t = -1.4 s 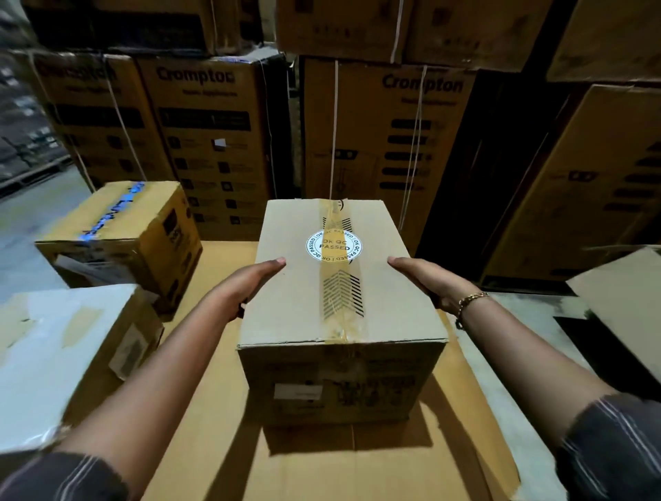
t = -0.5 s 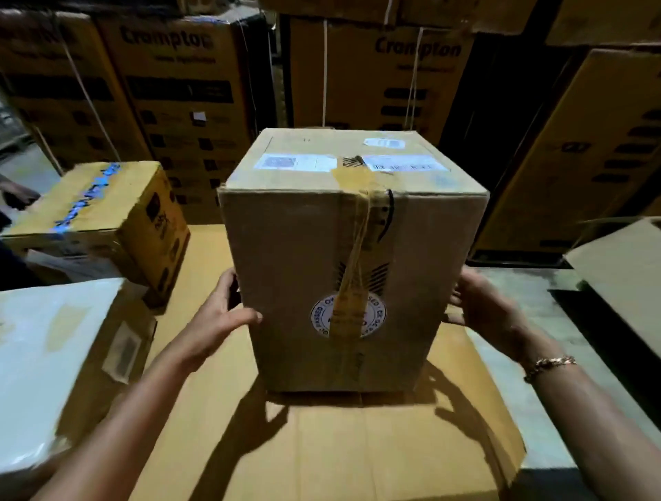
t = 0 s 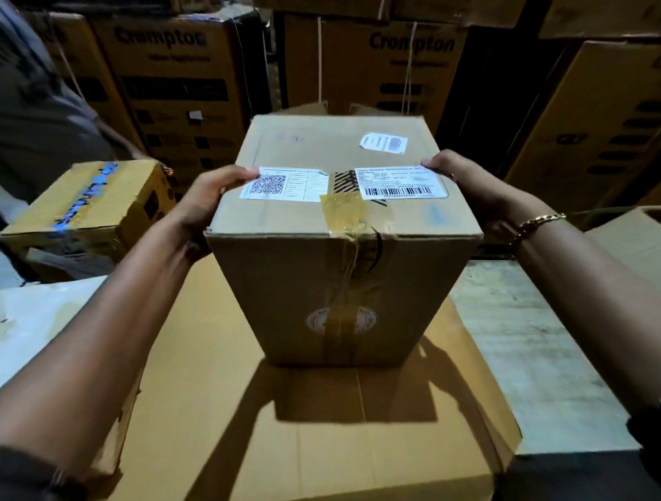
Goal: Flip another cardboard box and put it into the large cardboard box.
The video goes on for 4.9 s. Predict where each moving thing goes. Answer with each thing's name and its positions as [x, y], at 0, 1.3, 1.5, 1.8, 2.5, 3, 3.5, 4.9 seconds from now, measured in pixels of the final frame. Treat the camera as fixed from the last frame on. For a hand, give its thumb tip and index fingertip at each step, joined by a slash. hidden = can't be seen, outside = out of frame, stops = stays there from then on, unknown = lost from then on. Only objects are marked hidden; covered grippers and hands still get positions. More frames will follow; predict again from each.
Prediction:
brown cardboard box with QC sticker: [343, 238] [338, 297] [335, 293] [320, 292] [305, 233] [398, 176] outside hidden
left hand: [254, 180]/[269, 195] [277, 284]/[281, 276] [275, 285]/[274, 272] [257, 279]/[259, 267] [240, 267]/[233, 237] [314, 235]/[305, 189] outside unknown
right hand: [424, 166]/[405, 182] [398, 276]/[391, 274] [395, 275]/[387, 271] [378, 274]/[371, 274] [364, 260]/[375, 228] [464, 249]/[485, 208] outside unknown

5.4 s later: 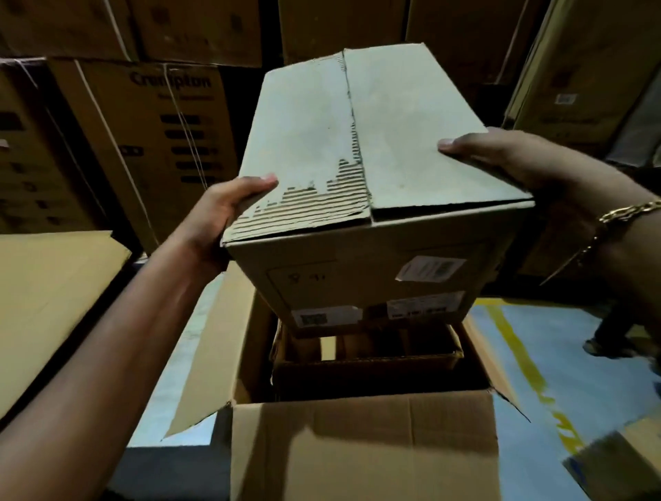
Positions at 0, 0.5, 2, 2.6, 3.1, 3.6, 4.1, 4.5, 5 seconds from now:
brown cardboard box with QC sticker: [372, 196] [353, 238] [338, 305] [356, 308] [358, 306] [358, 305] [353, 322] stops
left hand: [275, 185]/[292, 201] [268, 235]/[285, 247] [268, 276]/[270, 239] [227, 305]/[223, 291] [236, 309]/[222, 299] [269, 289]/[272, 285] [342, 369]/[310, 375] [339, 369]/[306, 376] [318, 291]/[302, 278]
right hand: [444, 151]/[430, 157] [408, 199]/[412, 201] [358, 309]/[370, 289] [492, 302]/[475, 286] [465, 296]/[478, 283] [394, 264]/[405, 287] [388, 360]/[400, 356] [390, 361]/[413, 366] [380, 283]/[388, 263]

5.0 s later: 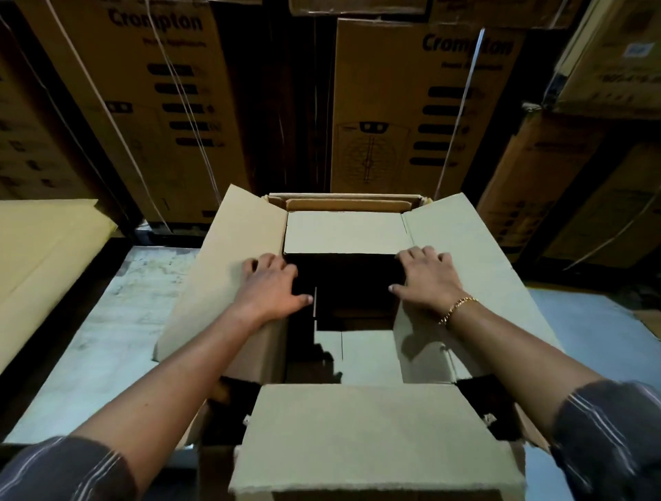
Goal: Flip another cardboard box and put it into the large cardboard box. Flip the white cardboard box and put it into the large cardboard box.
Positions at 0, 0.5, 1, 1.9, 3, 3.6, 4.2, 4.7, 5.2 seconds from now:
brown cardboard box with QC sticker: [353, 336] [349, 323] [349, 328] [349, 311] [349, 229] stops
left hand: [312, 295]/[296, 275] [303, 206]/[293, 199] [297, 191]/[282, 207] [293, 213]/[277, 193] outside outside outside outside outside
right hand: [389, 285]/[400, 260] [405, 183]/[414, 199] [394, 192]/[405, 214] [411, 229]/[419, 210] outside/[28, 190] outside outside outside outside

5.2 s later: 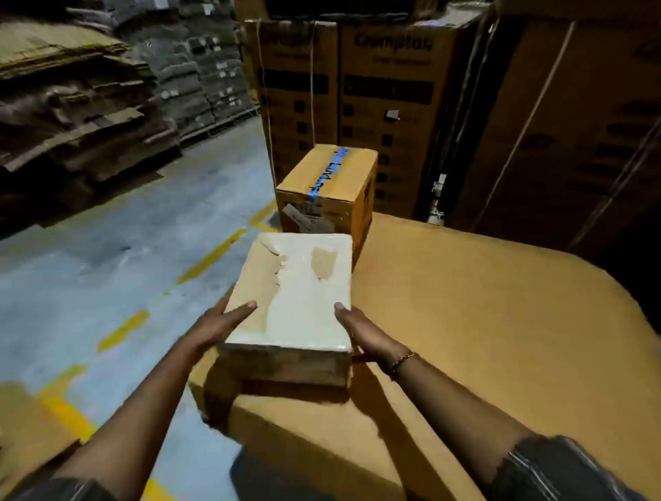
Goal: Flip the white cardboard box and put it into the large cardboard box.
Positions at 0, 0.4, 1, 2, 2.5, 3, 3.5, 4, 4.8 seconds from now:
white cardboard box: [292, 305] [424, 349] [510, 320] [498, 342] [519, 347] outside hidden hidden outside
left hand: [255, 302]/[249, 307] [401, 344]/[383, 339] [483, 352]/[469, 314] [466, 329]/[449, 329] [507, 343]/[481, 331] outside unknown
right hand: [339, 301]/[338, 301] [489, 367]/[483, 366] [609, 383]/[616, 348] [612, 406]/[587, 395] [588, 378]/[596, 375] outside unknown

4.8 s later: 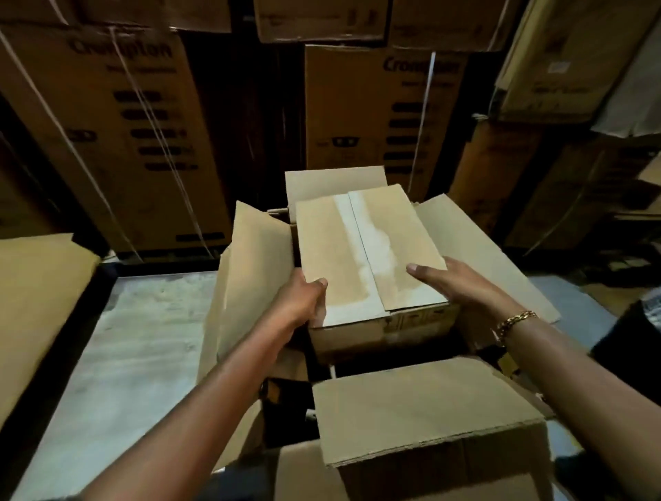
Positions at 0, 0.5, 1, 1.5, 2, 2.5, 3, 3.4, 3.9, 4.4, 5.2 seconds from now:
white cardboard box: [370, 267] [353, 313] [362, 311] [375, 305] [368, 304] [376, 305] [385, 301] [369, 302] [366, 297] [374, 296] [374, 295]
left hand: [322, 279]/[318, 278] [341, 339]/[332, 328] [365, 324]/[333, 306] [317, 311]/[301, 271] [303, 316]/[295, 286] [322, 311]/[303, 280] [336, 319]/[315, 285] [335, 303]/[314, 267] [318, 283]/[305, 243] [322, 280]/[308, 241] [324, 271]/[303, 240]
right hand: [407, 267]/[413, 270] [367, 329]/[394, 314] [406, 295]/[412, 286] [430, 304]/[420, 265] [410, 300]/[406, 288] [408, 328]/[431, 339] [394, 315]/[399, 311] [377, 287]/[372, 274] [380, 222]/[384, 219] [407, 269]/[414, 244] [406, 267]/[408, 248]

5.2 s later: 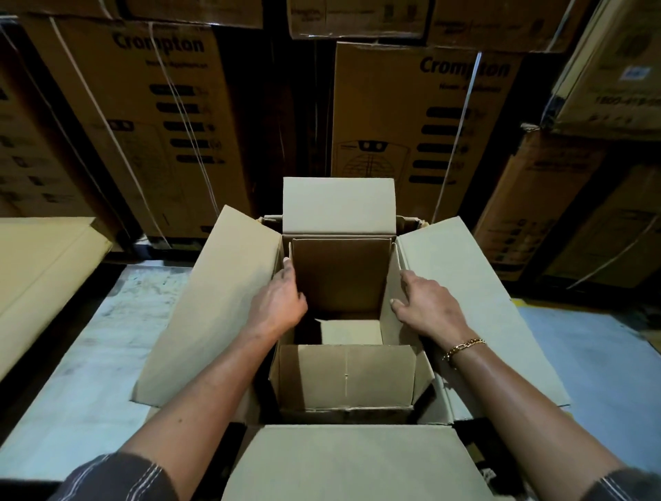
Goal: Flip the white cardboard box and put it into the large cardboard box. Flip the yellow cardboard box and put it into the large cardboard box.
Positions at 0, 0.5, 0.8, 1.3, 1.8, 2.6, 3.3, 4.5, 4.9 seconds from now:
white cardboard box: [348, 329] [342, 332] [343, 336] [346, 337] [329, 354] hidden hidden hidden hidden
left hand: [302, 292]/[285, 255] [304, 308]/[288, 269] [301, 318]/[290, 277] [303, 318]/[286, 277] [138, 304]/[127, 262] outside outside outside outside
right hand: [393, 300]/[401, 277] [363, 381]/[372, 379] [371, 396]/[372, 383] [394, 353]/[395, 313] [291, 295]/[299, 250] outside outside outside outside

